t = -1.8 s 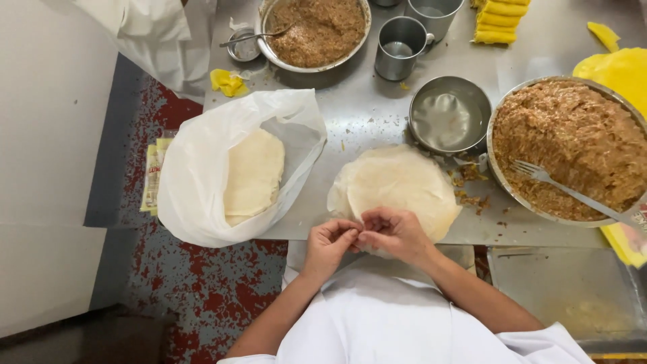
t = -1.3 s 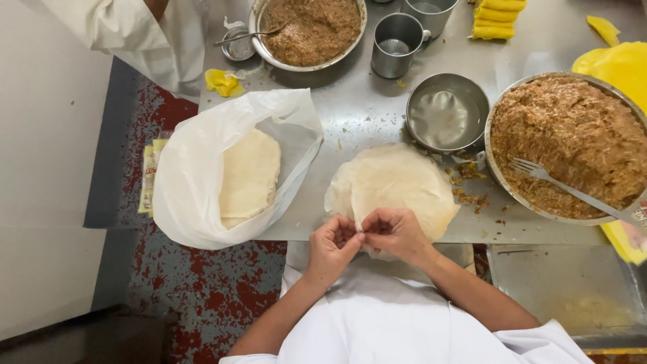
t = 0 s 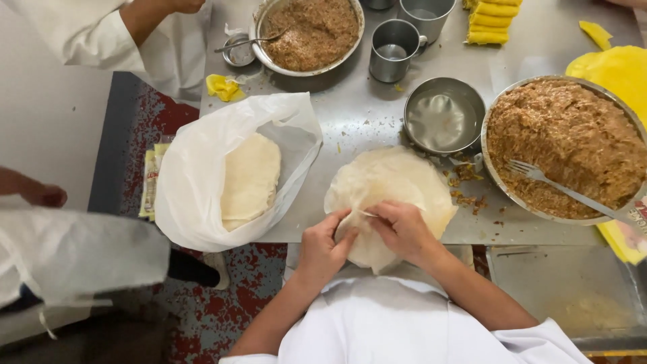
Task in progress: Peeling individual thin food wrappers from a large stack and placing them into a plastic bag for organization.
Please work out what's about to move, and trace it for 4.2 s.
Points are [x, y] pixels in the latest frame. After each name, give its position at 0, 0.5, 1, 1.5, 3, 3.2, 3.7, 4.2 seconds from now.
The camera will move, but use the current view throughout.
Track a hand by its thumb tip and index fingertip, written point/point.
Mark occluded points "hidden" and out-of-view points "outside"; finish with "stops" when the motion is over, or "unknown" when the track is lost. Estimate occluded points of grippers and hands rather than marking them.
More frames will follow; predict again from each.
thin layered round wrappers: [378, 214] [335, 209] [321, 217] [329, 213] [321, 206] [316, 208] [312, 206] [318, 205]
thin pale round wrapper: hidden [491, 209] [426, 206] [398, 196] hidden hidden hidden hidden
thin pale round wrapper: hidden hidden hidden hidden [477, 207] [499, 171] [399, 196] [399, 196]
left hand: [354, 231]/[350, 212] [295, 200]/[292, 215] [281, 229]/[288, 224] [302, 231]/[304, 227] [288, 195]/[293, 193] [278, 206]/[285, 222] [285, 234]/[284, 234] [305, 240]/[296, 234]
right hand: [370, 220]/[366, 217] [549, 185]/[550, 168] [455, 171]/[448, 158] [304, 230]/[304, 202] [520, 183]/[508, 166] [478, 190]/[488, 167] [308, 230]/[302, 226] [306, 236]/[302, 223]

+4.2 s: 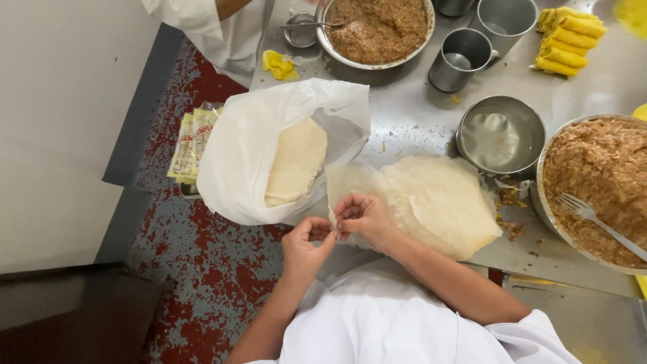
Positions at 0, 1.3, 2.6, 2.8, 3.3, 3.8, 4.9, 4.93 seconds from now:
thin layered round wrappers: [356, 200] [361, 207] [359, 210] [361, 210] [357, 210] [355, 216] [343, 225] [345, 228]
left hand: [337, 232]/[330, 224] [338, 221]/[337, 229] [340, 221]/[337, 219] [342, 218]/[341, 216] [343, 219]/[347, 220] [327, 215]/[333, 209] [341, 220]/[329, 204] [342, 220]/[331, 204]
right hand: [337, 228]/[335, 215] [344, 215]/[340, 205] [352, 214]/[345, 203] [348, 216]/[346, 206] [353, 214]/[349, 211] [361, 209]/[360, 207] [357, 209]/[353, 206] [354, 212]/[349, 209]

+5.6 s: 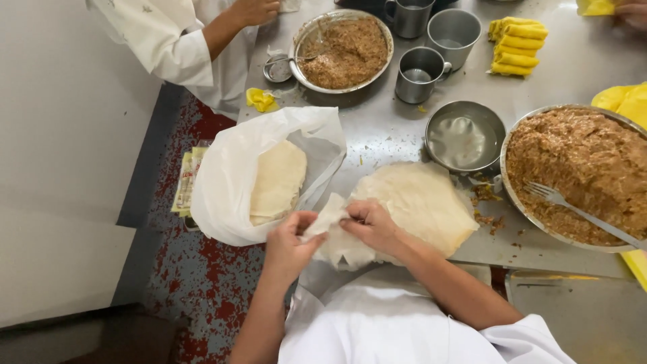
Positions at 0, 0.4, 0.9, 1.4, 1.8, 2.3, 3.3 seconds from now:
stack of pale round wrappers: [417, 207] [417, 207] [417, 207] [412, 212] [414, 216] [342, 207] [270, 171]
thin layered round wrappers: [340, 235] [301, 238] [344, 254] [408, 210] hidden hidden hidden
thin pale round wrapper: hidden [440, 232] [405, 215] hidden hidden hidden hidden
white plastic bag: [263, 175] [263, 175] [263, 175] [263, 175] [263, 175] [263, 175] [249, 173]
left hand: [327, 237]/[320, 220] [269, 223]/[271, 231] [347, 240]/[355, 251] [389, 198]/[355, 189] [407, 210]/[392, 190] [335, 195]/[318, 168] [271, 176]/[281, 148]
right hand: [339, 221]/[343, 225] [474, 214]/[469, 206] [426, 245]/[406, 210] [447, 203]/[448, 184] [442, 208]/[448, 190] [359, 172]/[354, 167] [307, 128]/[310, 122]

